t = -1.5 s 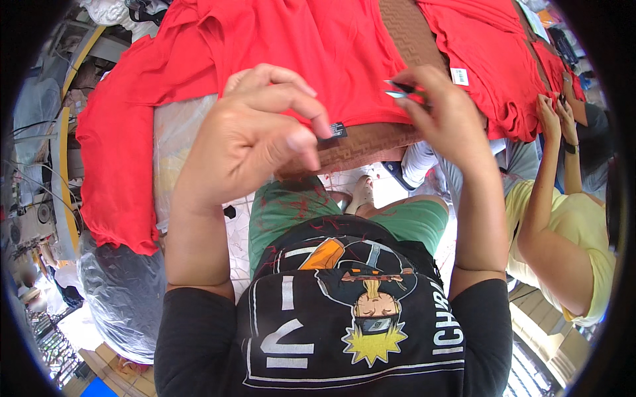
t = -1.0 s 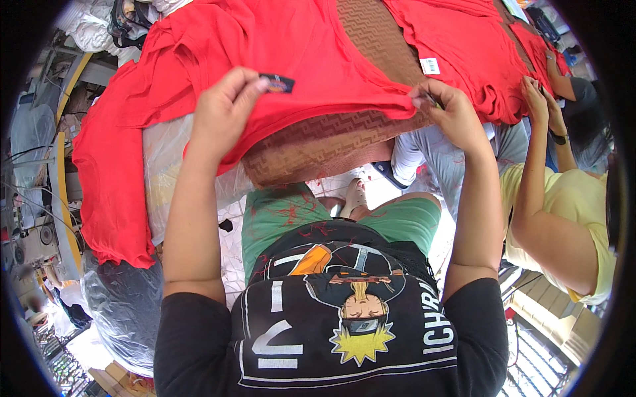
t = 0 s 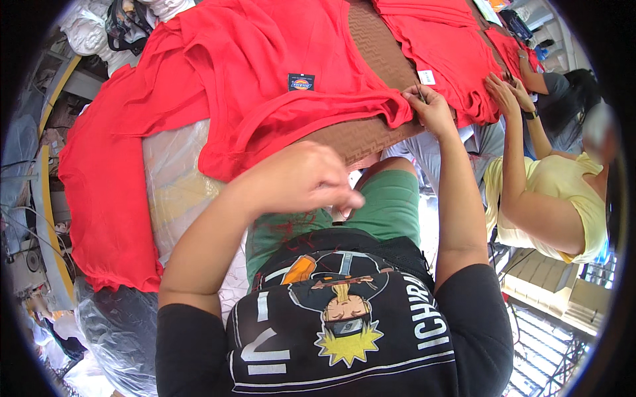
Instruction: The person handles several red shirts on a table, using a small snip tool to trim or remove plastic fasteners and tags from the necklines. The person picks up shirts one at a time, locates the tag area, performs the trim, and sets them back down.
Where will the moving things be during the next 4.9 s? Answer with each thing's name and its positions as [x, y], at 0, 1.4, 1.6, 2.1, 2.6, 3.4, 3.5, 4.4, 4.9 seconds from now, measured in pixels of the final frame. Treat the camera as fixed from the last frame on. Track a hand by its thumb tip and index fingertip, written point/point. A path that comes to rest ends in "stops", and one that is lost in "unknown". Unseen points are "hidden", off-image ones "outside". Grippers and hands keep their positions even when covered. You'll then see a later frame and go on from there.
red sleeveless shirt with black label: [273, 55] [305, 51] [307, 58] [302, 73] [293, 75] [293, 70] [303, 69] [301, 70] [295, 74]
small thread snips: [420, 95] [458, 81] [491, 64] [388, 106] [396, 97] [399, 96] [412, 98] [370, 109] [350, 129]
left hand: [350, 192]/[348, 186] [200, 142]/[195, 142] [272, 126]/[266, 116] [315, 143]/[308, 125] [397, 206]/[401, 168] [419, 255]/[430, 238] [399, 239]/[410, 223] [331, 141]/[329, 133] [316, 127]/[314, 129]
right hand: [404, 93]/[403, 95] [430, 78]/[433, 74] [473, 60]/[475, 54] [381, 109]/[379, 97] [387, 97]/[390, 88] [390, 96]/[392, 88] [390, 97]/[391, 85] [347, 115]/[341, 118] [334, 140]/[335, 125]

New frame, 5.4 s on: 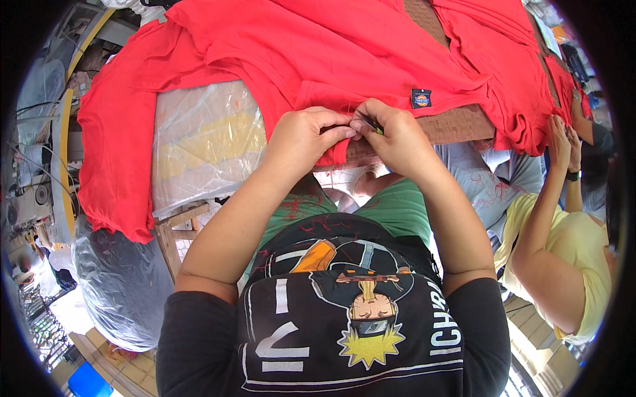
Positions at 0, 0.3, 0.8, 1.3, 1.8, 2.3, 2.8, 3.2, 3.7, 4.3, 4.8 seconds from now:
small thread snips: [372, 123] [378, 120] [381, 126] [365, 130] [398, 112] [364, 137] [357, 147] [357, 148] [358, 151] [349, 134] [376, 110]
left hand: [347, 130]/[344, 121] [344, 130]/[338, 125] [341, 124]/[339, 124] [341, 123]/[339, 121] [306, 184]/[298, 174] [325, 152]/[319, 103] [332, 134]/[319, 126] [318, 141]/[321, 128] [321, 131]/[319, 129] [321, 127]/[322, 127] [291, 192]/[299, 170]
right hand: [352, 128]/[359, 119] [365, 126]/[373, 105] [374, 136]/[371, 126] [363, 137]/[366, 128] [388, 123]/[386, 105] [345, 151]/[351, 130] [347, 156]/[348, 143] [348, 157]/[349, 145] [349, 159]/[348, 142] [346, 143]/[345, 132] [365, 119]/[362, 106]

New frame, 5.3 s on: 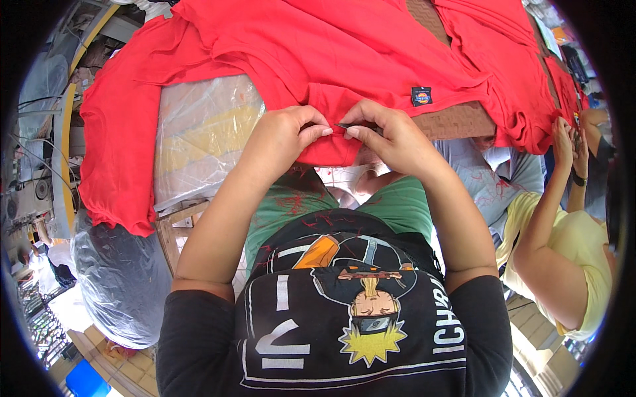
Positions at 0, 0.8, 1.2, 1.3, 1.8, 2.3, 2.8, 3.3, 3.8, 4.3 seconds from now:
small thread snips: [360, 125] [349, 129] [373, 124] [362, 129] [383, 111] [384, 119] [371, 127] [368, 126] [380, 138] [386, 121]
left hand: [322, 131]/[320, 124] [326, 128]/[322, 125] [335, 149]/[330, 127] [335, 148]/[330, 122] [340, 144]/[332, 136] [351, 131]/[346, 121] [340, 123]/[341, 122] [341, 120]/[342, 120] [338, 143]/[338, 146] [347, 133]/[349, 117]
right hand: [352, 133]/[349, 124] [345, 136]/[342, 126] [357, 132]/[352, 119] [353, 137]/[347, 125] [361, 119]/[363, 119] [364, 129]/[368, 113] [371, 132]/[364, 123] [365, 133]/[360, 122] [373, 150]/[368, 128] [362, 127]/[360, 122]

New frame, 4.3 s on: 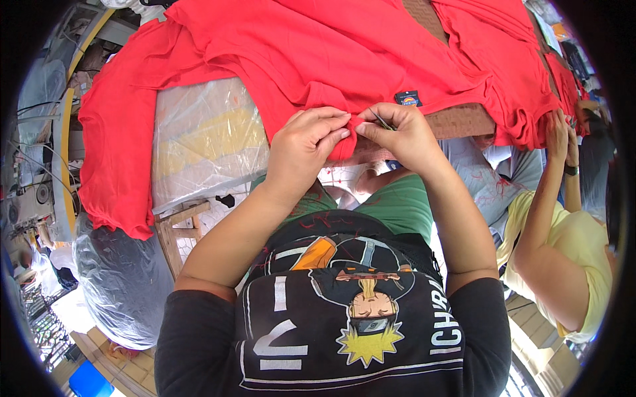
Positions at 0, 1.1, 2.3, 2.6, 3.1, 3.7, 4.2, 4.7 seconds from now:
red sleeveless shirt with black label: [318, 50] [317, 48] [310, 31] [309, 32] [312, 34] [314, 34] [316, 34] [318, 37]
small thread snips: [383, 122] [367, 133] [398, 97] [391, 106] [388, 119] [403, 117] [381, 113] [392, 119]
left hand: [343, 134]/[345, 118] [351, 141]/[347, 139] [338, 115]/[341, 100] [340, 118]/[341, 103] [350, 120]/[352, 108] [337, 113]/[346, 104] [339, 119]/[349, 109] [350, 132]/[358, 122]
right hand: [358, 128]/[356, 123] [378, 140]/[381, 126] [393, 111]/[392, 82] [391, 120]/[384, 91] [384, 122]/[373, 100] [389, 134]/[395, 102] [390, 123]/[388, 104] [391, 132]/[390, 111]

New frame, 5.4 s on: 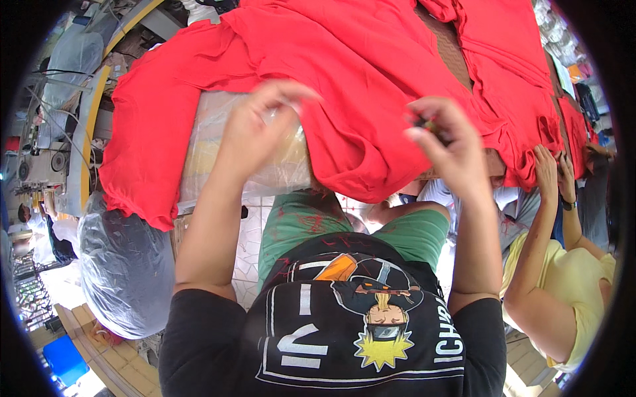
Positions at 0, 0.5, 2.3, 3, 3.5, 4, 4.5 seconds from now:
red sleeveless shirt with black label: [353, 79] [373, 52] [363, 86] [360, 86] [355, 86] stops
small thread snips: [429, 127] [542, 102] [436, 151] [423, 154] [447, 162] [428, 172] [424, 169]
left hand: [307, 121]/[313, 104] [331, 105]/[343, 91] [387, 143]/[390, 136] [392, 159]/[394, 152] [395, 152]/[393, 154] stops
right hand: [402, 133]/[408, 109] [525, 103]/[528, 88] [410, 147]/[411, 141] [411, 159]/[411, 145] [437, 173]/[437, 154] [420, 178]/[424, 162] [415, 176]/[418, 161]

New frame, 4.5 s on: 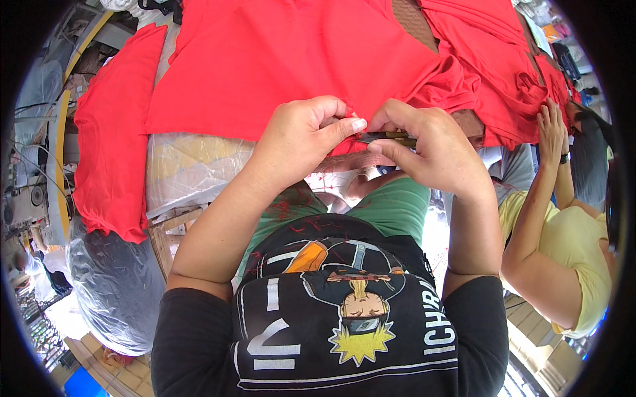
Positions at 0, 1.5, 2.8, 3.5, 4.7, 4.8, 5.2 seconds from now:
red sleeveless shirt with black label: [296, 60] [295, 69] [296, 52] [278, 19] [282, 25] stops
small thread snips: [388, 138] [373, 127] hidden [425, 91] [416, 109] [406, 109] [409, 106]
left hand: [357, 123]/[350, 127] [317, 156]/[316, 147] [329, 119]/[335, 104] [338, 94]/[343, 61] [349, 109]/[354, 78] [349, 110]/[354, 79] [357, 125]/[357, 96]
right hand: [377, 146]/[380, 130] [359, 138]/[359, 118] [524, 96]/[518, 78] [394, 84]/[394, 69] [402, 126]/[408, 93] [398, 126]/[400, 94] [403, 122]/[402, 92]

